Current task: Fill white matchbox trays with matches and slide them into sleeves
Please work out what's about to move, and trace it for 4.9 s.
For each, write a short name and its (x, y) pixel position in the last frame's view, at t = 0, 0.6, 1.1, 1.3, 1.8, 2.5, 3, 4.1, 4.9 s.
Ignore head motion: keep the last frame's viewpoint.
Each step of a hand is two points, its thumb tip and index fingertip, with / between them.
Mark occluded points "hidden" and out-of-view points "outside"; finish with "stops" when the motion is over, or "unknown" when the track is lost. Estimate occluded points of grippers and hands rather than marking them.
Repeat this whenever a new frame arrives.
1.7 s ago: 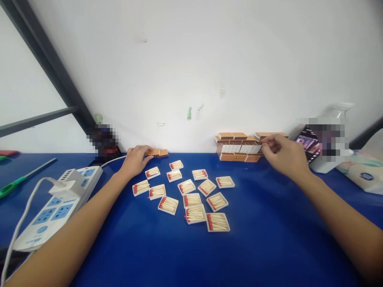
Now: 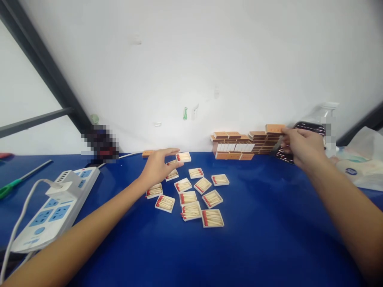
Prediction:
orange matchbox sleeve: (275, 128) (232, 175) (234, 178) (233, 176) (238, 183) hidden hidden (235, 182) (235, 182)
orange matchbox sleeve: (159, 152) (159, 152) (159, 151) (159, 152) (182, 170) (194, 175) (205, 170) (223, 168) (223, 168)
orange matchbox sleeve: (148, 153) (148, 153) (148, 153) (148, 153) (148, 153) (148, 153) (148, 153) (148, 153) (194, 175)
white matchbox tray: (183, 156) (190, 161) stops
white matchbox tray: hidden hidden hidden hidden (171, 172) (184, 179) (192, 175) (159, 162) (159, 162)
left hand: (183, 163)/(180, 151) (189, 165)/(189, 158) (160, 155)/(160, 152) (161, 155)/(161, 151) (182, 178)/(184, 165) (194, 183)/(190, 164) (193, 183)/(189, 167) (148, 157)/(149, 151) (192, 183)/(191, 163)
right hand: (276, 126)/(283, 137) (232, 170)/(245, 184) (230, 178)/(248, 180) (232, 175)/(247, 179) (238, 182)/(256, 182) (206, 170)/(202, 179) (211, 164)/(217, 176) (229, 159)/(235, 161) (206, 173)/(200, 175)

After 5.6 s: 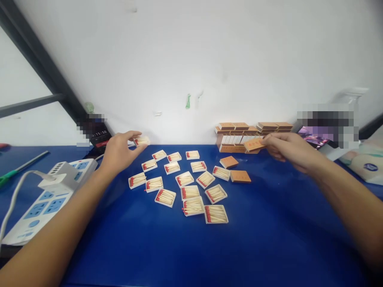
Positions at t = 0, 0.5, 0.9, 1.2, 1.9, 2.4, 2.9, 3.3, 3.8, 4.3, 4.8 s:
orange matchbox sleeve: (240, 176) (240, 176) (240, 176) (240, 176) (240, 176) (276, 124) (268, 121) stops
orange matchbox sleeve: (229, 162) (229, 162) (229, 162) (229, 162) (229, 162) (229, 162) (229, 162) (228, 161) (273, 114) (268, 118) (268, 118)
orange matchbox sleeve: (254, 144) (247, 163) (247, 162) (257, 148) (266, 125) stops
white matchbox tray: (142, 141) (142, 155) (143, 155) (143, 155) (142, 155) (141, 155) (141, 155) (141, 155) (141, 155) (141, 155) hidden
left hand: (147, 144)/(143, 136) (146, 157)/(145, 150) (149, 154)/(149, 151) (159, 156)/(158, 153) (166, 162)/(166, 158) (174, 168)/(173, 167) (175, 171)/(176, 169) (176, 171)/(175, 170) (175, 170)/(174, 170) (175, 169)/(171, 172) (167, 175)/(163, 171)
right hand: (259, 141)/(274, 148) (243, 156)/(256, 161) (247, 162)/(244, 157) (259, 154)/(255, 147) (248, 163)/(246, 155) (273, 131)/(274, 124) (288, 119)/(286, 113) (231, 167)/(222, 158) (269, 114)/(272, 114) (224, 172)/(224, 167) (199, 223)/(194, 202)

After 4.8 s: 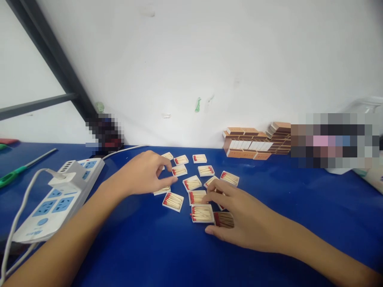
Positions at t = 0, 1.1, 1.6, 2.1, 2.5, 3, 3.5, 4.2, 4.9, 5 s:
white matchbox tray: (199, 159) (200, 158) (201, 159) (202, 161) (201, 158) (201, 160) (200, 165) (202, 158) (204, 151) (204, 151)
white matchbox tray: (181, 160) (182, 159) (187, 158) (188, 160) (188, 157) (189, 159) (189, 164) (190, 160) (188, 155) (188, 155)
left hand: (176, 178)/(171, 174) (185, 165)/(181, 160) (189, 167)/(192, 156) (188, 164)/(188, 163) (183, 159)/(185, 160) (186, 162)/(185, 160) (187, 169)/(187, 164) (190, 165)/(189, 160) (186, 151)/(187, 150) (188, 154)/(189, 151)
right hand: (209, 231)/(204, 208) (203, 164)/(202, 158) (204, 167)/(202, 159) (204, 165)/(205, 161) (206, 160)/(205, 158) (207, 163)/(207, 160) (203, 167)/(206, 164) (203, 161)/(204, 156) (208, 149)/(204, 148) (206, 152)/(204, 150)

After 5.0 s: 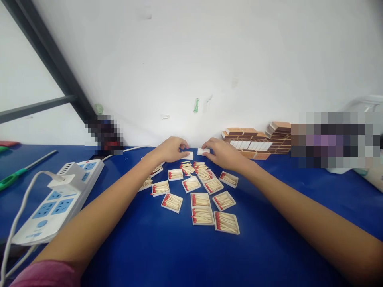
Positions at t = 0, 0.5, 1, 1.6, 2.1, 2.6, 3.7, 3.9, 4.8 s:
white matchbox tray: (203, 151) (209, 149) (212, 146) (213, 147) (213, 147) hidden hidden hidden hidden
white matchbox tray: (187, 155) (200, 149) (206, 147) (203, 148) (203, 148) (203, 148) hidden hidden hidden
white matchbox tray: (206, 175) (206, 175) (206, 175) (206, 175) (207, 181) (207, 176) (206, 165) stops
left hand: (188, 154)/(188, 151) (197, 151)/(198, 153) (206, 149)/(206, 149) (168, 177)/(168, 171) (172, 173)/(169, 169) (199, 175)/(198, 167) (206, 173)/(201, 165) (206, 172)/(201, 158) (202, 173)/(204, 153)
right hand: (205, 153)/(204, 150) (217, 150)/(214, 152) (217, 148)/(213, 148) (210, 170)/(214, 172) (212, 176)/(217, 177) (213, 173)/(218, 175) (212, 161)/(209, 162) (210, 162)/(207, 165) (206, 159)/(203, 161)

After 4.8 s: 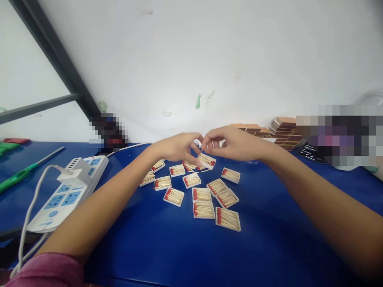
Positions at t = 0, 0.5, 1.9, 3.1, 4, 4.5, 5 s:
white matchbox tray: (206, 161) (200, 158) (201, 151) (198, 149) (200, 154) (201, 159) (200, 160)
white matchbox tray: (177, 170) (177, 170) (177, 170) (177, 170) (177, 171) (182, 148) (191, 154)
left hand: (203, 168)/(205, 149) (196, 162)/(203, 143) (199, 159)/(199, 131) (195, 158)/(197, 140) (175, 179)/(175, 169) (177, 155)/(182, 148) (179, 154)/(190, 144)
right hand: (207, 155)/(203, 156) (196, 156)/(194, 149) (201, 148)/(197, 147) (199, 146)/(207, 153) (202, 153)/(207, 155) (205, 161)/(207, 156) (201, 166)/(202, 159)

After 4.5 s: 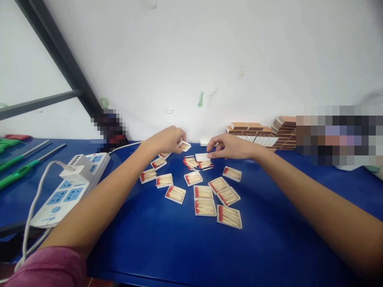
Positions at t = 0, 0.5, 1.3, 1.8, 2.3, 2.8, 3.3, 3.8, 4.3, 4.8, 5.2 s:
white matchbox tray: (203, 157) (202, 157) (203, 156) (205, 154) (203, 150) (198, 148) (192, 143) (191, 143) (195, 143) stops
white matchbox tray: (184, 146) (193, 152) (189, 151) (189, 148) (185, 145) (183, 146) (183, 144) stops
white matchbox tray: (232, 174) (232, 174) (232, 174) (232, 174) (232, 174) (232, 174) (232, 174) (232, 174) (232, 174) (225, 164) (225, 163)
left hand: (179, 152)/(184, 146) (181, 151)/(192, 142) (191, 155)/(189, 150) (190, 148)/(188, 147) (187, 141)/(184, 145) (183, 151)/(182, 145) (180, 147)/(181, 147) (179, 145)/(182, 145) (185, 145)/(184, 143) (184, 155)/(181, 155) (188, 155)/(187, 158)
right hand: (207, 158)/(209, 154) (204, 164)/(204, 157) (205, 161)/(205, 156) (207, 158)/(207, 154) (206, 146)/(204, 147) (203, 150)/(203, 151) (199, 146)/(199, 148) (198, 145)/(197, 147) (225, 169)/(228, 162) (223, 171)/(225, 163) (222, 170)/(225, 163)

